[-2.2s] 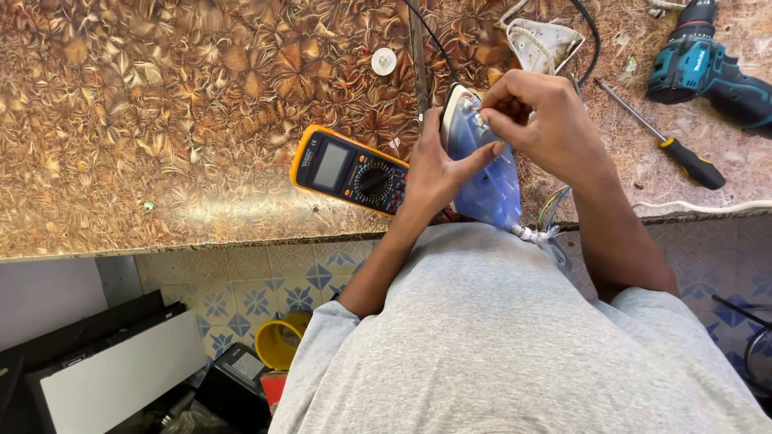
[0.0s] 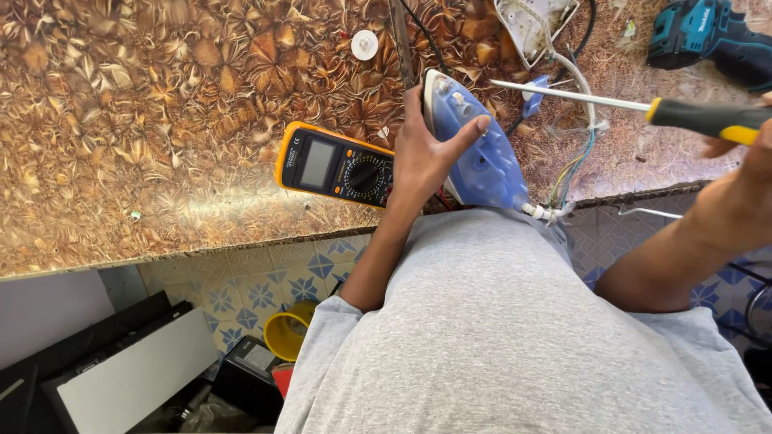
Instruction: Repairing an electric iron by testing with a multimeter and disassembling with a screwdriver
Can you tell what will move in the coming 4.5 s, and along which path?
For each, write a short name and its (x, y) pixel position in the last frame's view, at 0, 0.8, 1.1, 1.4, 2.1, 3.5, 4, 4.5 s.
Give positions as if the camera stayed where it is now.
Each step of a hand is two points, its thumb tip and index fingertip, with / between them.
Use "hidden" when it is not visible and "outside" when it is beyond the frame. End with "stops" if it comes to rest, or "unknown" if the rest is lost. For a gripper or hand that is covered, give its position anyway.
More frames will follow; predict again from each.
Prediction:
blue and white electric iron: (474, 147) (476, 147) (475, 147) (473, 144) (479, 141) (497, 154) stops
black and yellow screwdriver: (654, 111) (597, 116) (591, 118) (590, 121) (687, 141) (562, 129) (567, 125) (556, 130)
left hand: (485, 120)/(433, 86) (485, 121)/(436, 85) (483, 124)/(436, 86) (482, 126)/(434, 87) (491, 123)/(442, 89) (512, 137)/(457, 87) (511, 140)/(458, 92) (501, 138)/(451, 90)
right hand: outside/(771, 111) (703, 137)/(717, 129) (693, 139)/(715, 136) (696, 139)/(687, 116) (731, 130)/(722, 125) (478, 89)/(489, 83) (478, 94)/(484, 91) (475, 94)/(480, 87)

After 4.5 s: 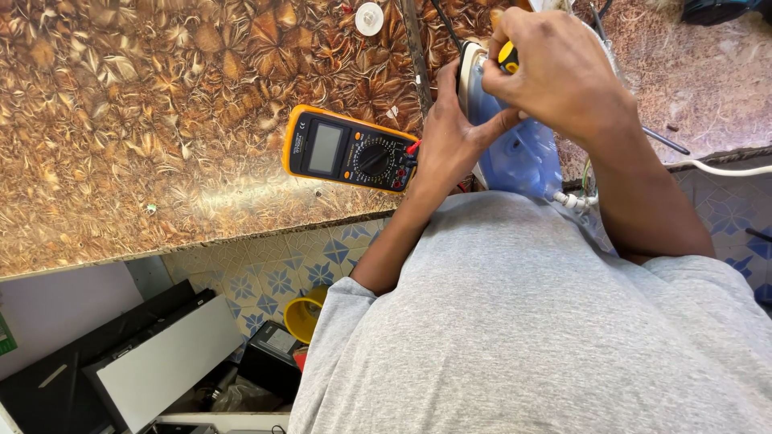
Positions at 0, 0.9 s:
blue and white electric iron: (513, 130) (501, 120)
black and yellow screwdriver: (585, 99) (653, 47)
left hand: (523, 112)/(467, 62) (464, 76)/(454, 51)
right hand: (493, 64)/(498, 57) (629, 48)/(635, 47)

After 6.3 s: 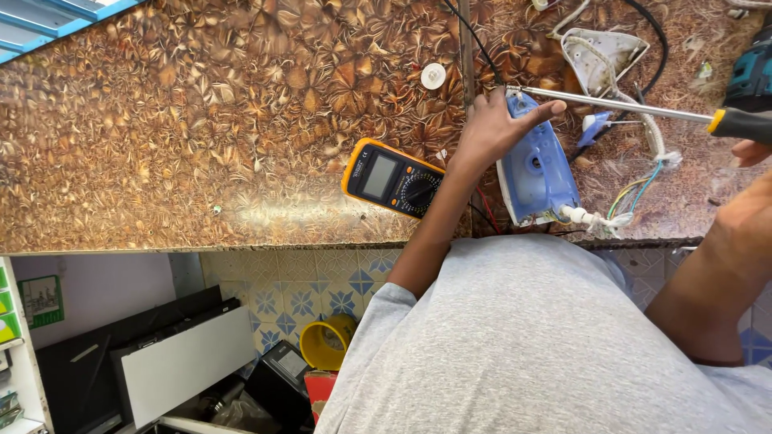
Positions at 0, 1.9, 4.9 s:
black and yellow screwdriver: (706, 119) (733, 122) hidden
left hand: (558, 110)/(501, 85) (584, 104)/(536, 79) (563, 132)/(510, 98)
right hand: outside/(754, 146) outside unknown

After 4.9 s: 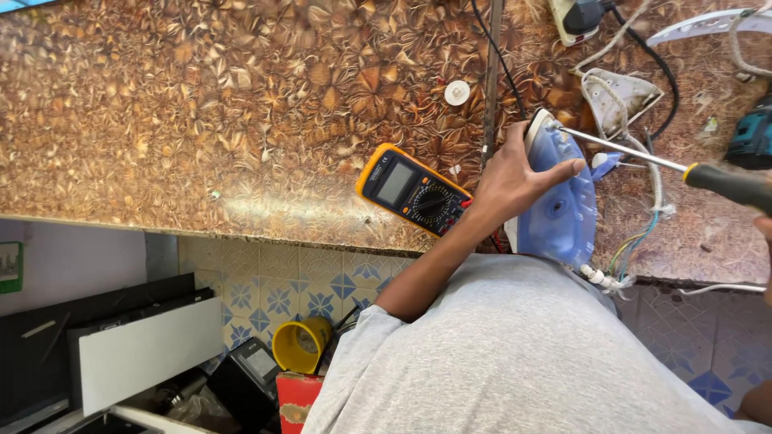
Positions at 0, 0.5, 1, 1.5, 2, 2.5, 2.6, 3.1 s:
blue and white electric iron: (556, 193) (564, 196) (560, 196) (565, 194) (567, 192) (567, 191) (570, 190) (572, 187)
black and yellow screwdriver: hidden (701, 168) (690, 176) (698, 175) (707, 180) (708, 216) (712, 223) (698, 250)
left hand: (583, 162)/(529, 124) (584, 165)/(534, 126) (583, 166)/(532, 132) (589, 165)/(535, 131) (591, 164)/(534, 124) (597, 171)/(544, 120) (597, 174)/(548, 121) (601, 182)/(563, 125)

